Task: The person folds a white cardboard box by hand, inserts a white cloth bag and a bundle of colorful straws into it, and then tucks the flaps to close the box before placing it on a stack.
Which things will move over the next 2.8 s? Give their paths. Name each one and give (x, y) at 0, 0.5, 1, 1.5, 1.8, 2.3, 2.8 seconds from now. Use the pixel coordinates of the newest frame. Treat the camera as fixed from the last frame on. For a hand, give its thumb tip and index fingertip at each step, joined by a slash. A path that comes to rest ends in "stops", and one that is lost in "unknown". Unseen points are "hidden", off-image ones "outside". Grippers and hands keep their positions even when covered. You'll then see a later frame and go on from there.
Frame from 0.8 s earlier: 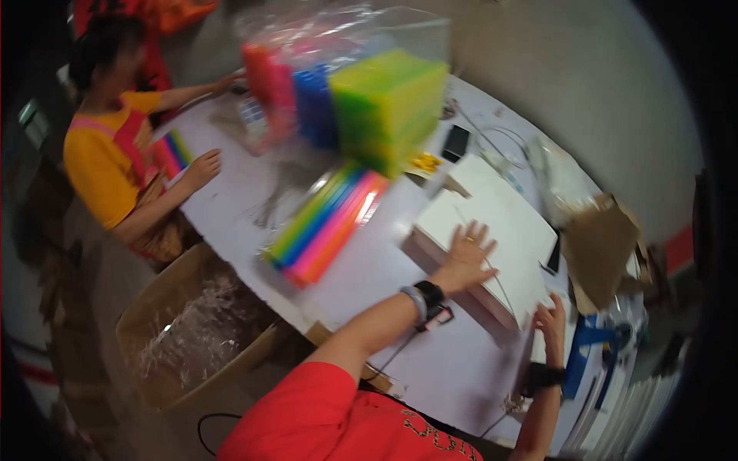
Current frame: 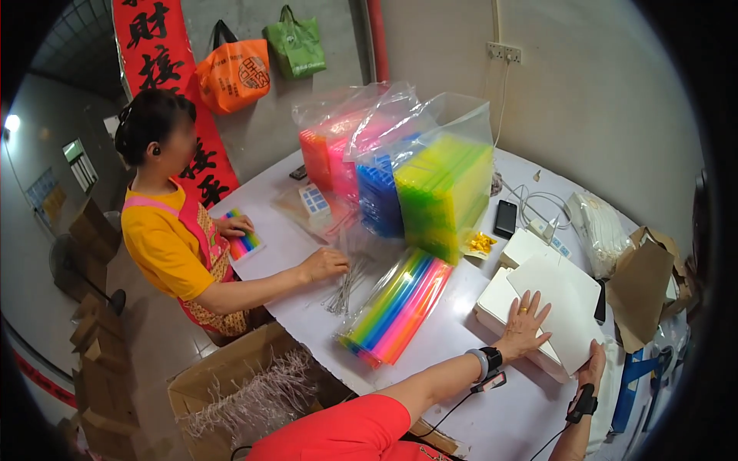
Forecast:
flat white cardboard box blank: (556, 307) (521, 435) outside outside outside outside (473, 407)
left hand: (547, 332)/(547, 304) (525, 418)/(545, 397) outside/(484, 450) outside/(477, 453) outside/(480, 456) (479, 456)/(483, 450) (506, 385)/(498, 384)
right hand: (597, 340)/(593, 336) (565, 441)/(569, 429) outside outside outside (525, 457)/(542, 447) (506, 407)/(521, 394)

